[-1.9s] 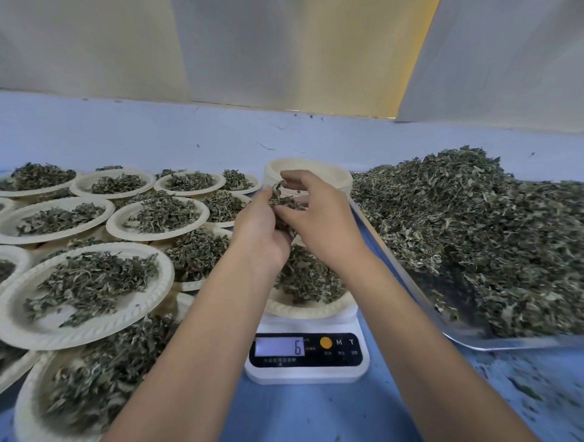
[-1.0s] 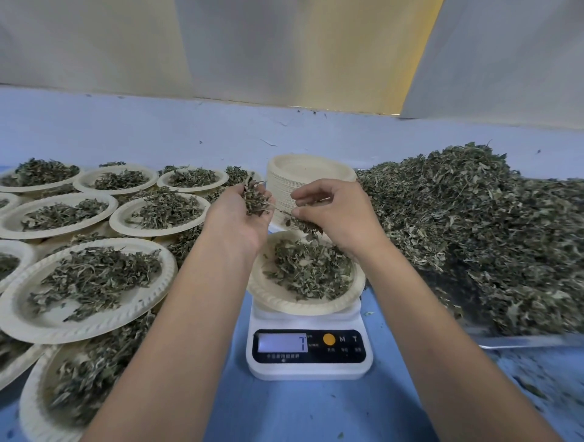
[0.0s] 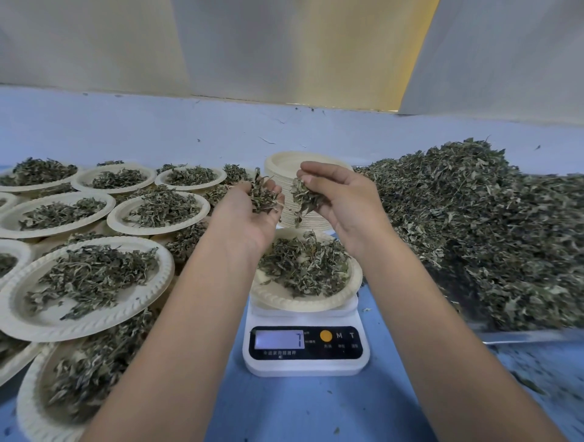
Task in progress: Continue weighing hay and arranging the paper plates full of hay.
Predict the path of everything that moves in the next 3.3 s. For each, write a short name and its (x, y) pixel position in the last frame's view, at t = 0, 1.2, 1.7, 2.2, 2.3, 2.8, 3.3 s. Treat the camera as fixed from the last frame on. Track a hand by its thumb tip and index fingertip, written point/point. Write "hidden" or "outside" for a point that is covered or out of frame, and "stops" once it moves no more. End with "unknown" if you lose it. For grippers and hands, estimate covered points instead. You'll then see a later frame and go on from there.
handful of hay: (263, 194) (429, 216) (443, 243) (438, 242) (435, 242) hidden hidden
left hand: (254, 183)/(268, 181) (416, 203)/(421, 199) (451, 226)/(452, 218) (438, 214)/(451, 215) (435, 213)/(434, 212) (420, 210)/(436, 212) (261, 196)/(264, 187)
right hand: (300, 183)/(299, 168) (436, 205)/(441, 198) (455, 226)/(446, 210) (437, 218)/(439, 209) (437, 219)/(439, 209) (421, 224)/(416, 216) (358, 214)/(354, 206)

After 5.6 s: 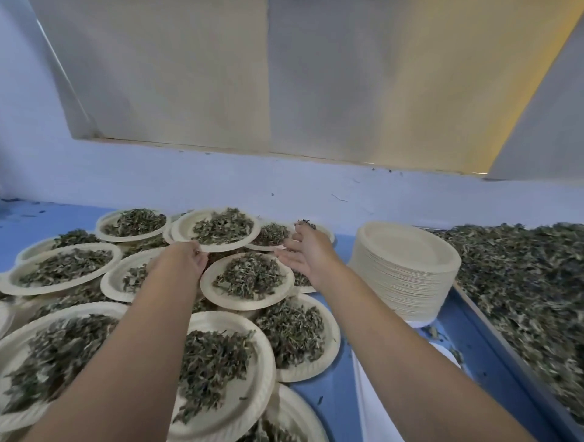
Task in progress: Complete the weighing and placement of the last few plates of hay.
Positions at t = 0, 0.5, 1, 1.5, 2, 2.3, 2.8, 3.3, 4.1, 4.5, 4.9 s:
paper plate: hidden hidden hidden (413, 243) (417, 246) (419, 226) (443, 295) (431, 381) (468, 414) stops
right hand: (293, 229)/(289, 233) (307, 243)/(298, 243) (322, 243)/(309, 239) (412, 253)/(402, 247) (415, 261)/(397, 249) (422, 255)/(402, 234) (495, 269)/(494, 244) (468, 340)/(473, 354) (499, 338)/(485, 341) (546, 378)/outside (534, 366)/(564, 354)

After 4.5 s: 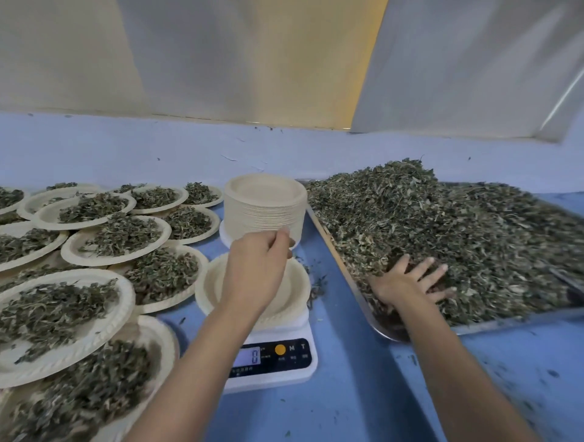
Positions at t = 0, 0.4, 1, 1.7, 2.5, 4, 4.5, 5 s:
handful of hay: hidden hidden hidden (364, 233) (259, 277) stops
left hand: (282, 222)/(293, 246) (326, 235)/(342, 256) (313, 225)/(331, 247) (284, 211)/(304, 229) (215, 185)/(245, 200) (259, 204)/(282, 224) (261, 207)/(284, 226) (266, 211)/(287, 231)
right hand: (365, 271)/(410, 256) (361, 266)/(383, 255) (340, 247)/(344, 233) (364, 217)/(361, 220) (252, 237)/(243, 234) (346, 248)/(361, 231) (337, 245)/(334, 236) (334, 239)/(337, 223)

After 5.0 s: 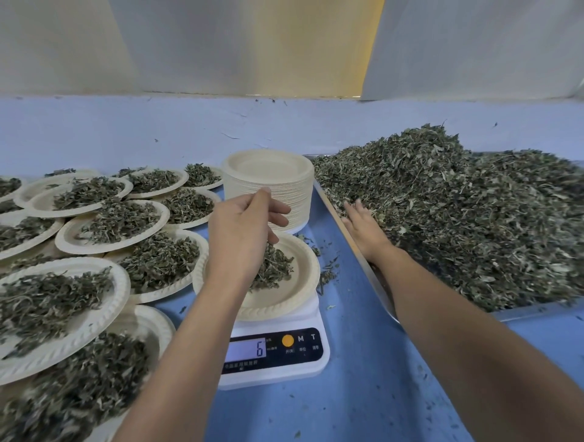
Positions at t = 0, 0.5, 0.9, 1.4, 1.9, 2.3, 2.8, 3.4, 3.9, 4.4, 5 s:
small bunch of hay: hidden (351, 214) (307, 181) (261, 210) (263, 207) (258, 212) (275, 206) (258, 216) (262, 211) (249, 204) hidden
left hand: (261, 187)/(286, 209) (253, 185)/(281, 206) (213, 177)/(243, 196) (194, 174)/(227, 193) (205, 178)/(231, 188) (248, 201)/(251, 188) (237, 220)/(250, 201) (275, 228)/(270, 191) (253, 209)/(257, 200) (238, 194)/(239, 188) (245, 205)/(244, 192)
right hand: (342, 218)/(345, 200) (351, 217)/(355, 219) (310, 158)/(297, 166) (254, 185)/(250, 197) (255, 192)/(248, 188) (248, 197)/(246, 196) (265, 193)/(261, 196) (264, 198)/(250, 202) (277, 187)/(262, 190) (258, 184)/(247, 201) (249, 206)/(242, 199)

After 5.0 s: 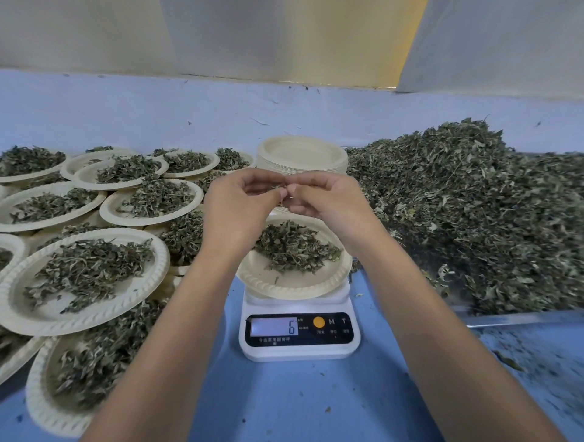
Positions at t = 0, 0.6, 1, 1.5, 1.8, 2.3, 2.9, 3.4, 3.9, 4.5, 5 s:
paper plate: (294, 256) (294, 256) (294, 256) (294, 256) (294, 256) (292, 253) (189, 209) (65, 210) (75, 225) (61, 228) (61, 228)
handful of hay: (292, 246) (292, 246) (292, 246) (292, 246) (292, 246) (292, 246) (179, 198) (64, 202) (81, 218) (69, 222) (69, 222)
left hand: (286, 189)/(287, 175) (286, 180)/(293, 179) (272, 178)/(283, 176) (218, 200)/(230, 196) (233, 207)/(234, 209) (241, 239)/(238, 216) (134, 207)/(130, 183) outside outside/(10, 199) (82, 148)/(108, 137) (252, 154)/(264, 150)
right hand: (289, 190)/(283, 182) (302, 183)/(290, 185) (308, 182)/(294, 184) (336, 201)/(326, 192) (335, 208)/(325, 199) (334, 207)/(322, 196) (247, 195)/(239, 199) (120, 195)/(120, 203) (119, 208)/(134, 216) (185, 162)/(177, 160) (294, 157)/(285, 149)

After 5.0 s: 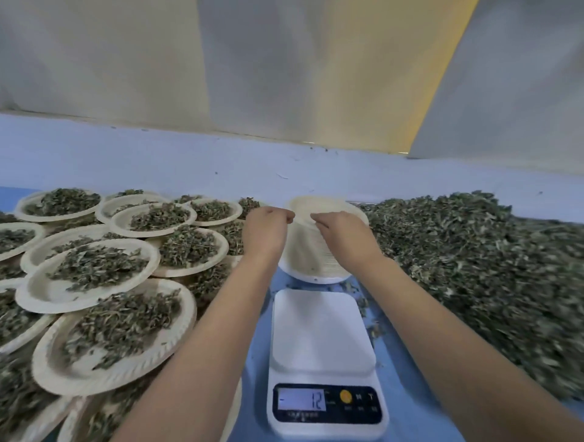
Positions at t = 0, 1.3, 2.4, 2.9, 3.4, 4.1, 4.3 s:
paper plate: (327, 211) (327, 211) (321, 311) (317, 321) stops
handful of hay: hidden hidden hidden hidden hidden (471, 225) (459, 239)
left hand: (284, 217)/(297, 216) (290, 230)/(297, 232) (238, 285)/(261, 299) (235, 288)/(253, 312) (361, 254)/(360, 275) (412, 227)/(410, 252) (403, 232)/(420, 250)
right hand: (321, 221)/(312, 211) (330, 223)/(314, 213) (377, 289)/(368, 312) (376, 300)/(385, 322) (434, 266)/(441, 235) (468, 257)/(455, 233) (440, 266)/(436, 245)

